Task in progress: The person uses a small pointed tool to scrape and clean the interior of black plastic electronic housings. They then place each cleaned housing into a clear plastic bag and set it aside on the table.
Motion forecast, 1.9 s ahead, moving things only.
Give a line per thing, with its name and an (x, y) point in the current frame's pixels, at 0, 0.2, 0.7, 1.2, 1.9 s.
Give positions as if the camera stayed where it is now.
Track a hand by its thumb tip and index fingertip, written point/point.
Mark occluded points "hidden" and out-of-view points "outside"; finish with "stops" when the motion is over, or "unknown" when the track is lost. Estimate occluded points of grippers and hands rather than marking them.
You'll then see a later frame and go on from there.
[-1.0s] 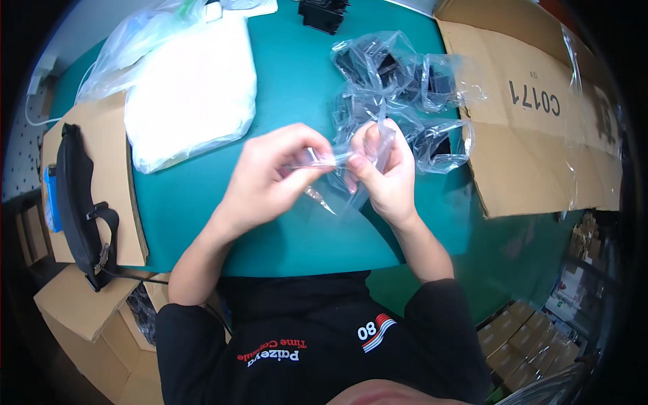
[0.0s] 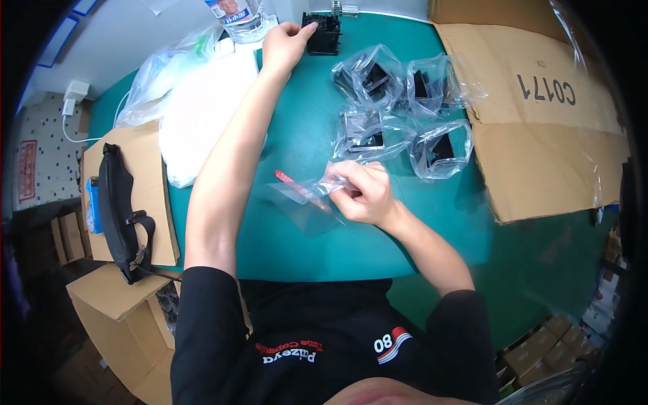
clear plastic bag: (312, 200) (302, 205) (302, 211) (303, 211) (320, 187)
black plastic housing: (322, 33) (316, 40) (300, 68) (303, 77) (303, 65)
left hand: (315, 30)/(303, 34) (308, 60)/(309, 50) (304, 89)/(295, 60) (303, 98)/(278, 57) (301, 111)/(299, 71)
right hand: (331, 185)/(331, 176) (327, 191)/(328, 181) (329, 195)/(326, 184) (328, 193)/(325, 183) (347, 154)/(345, 149)

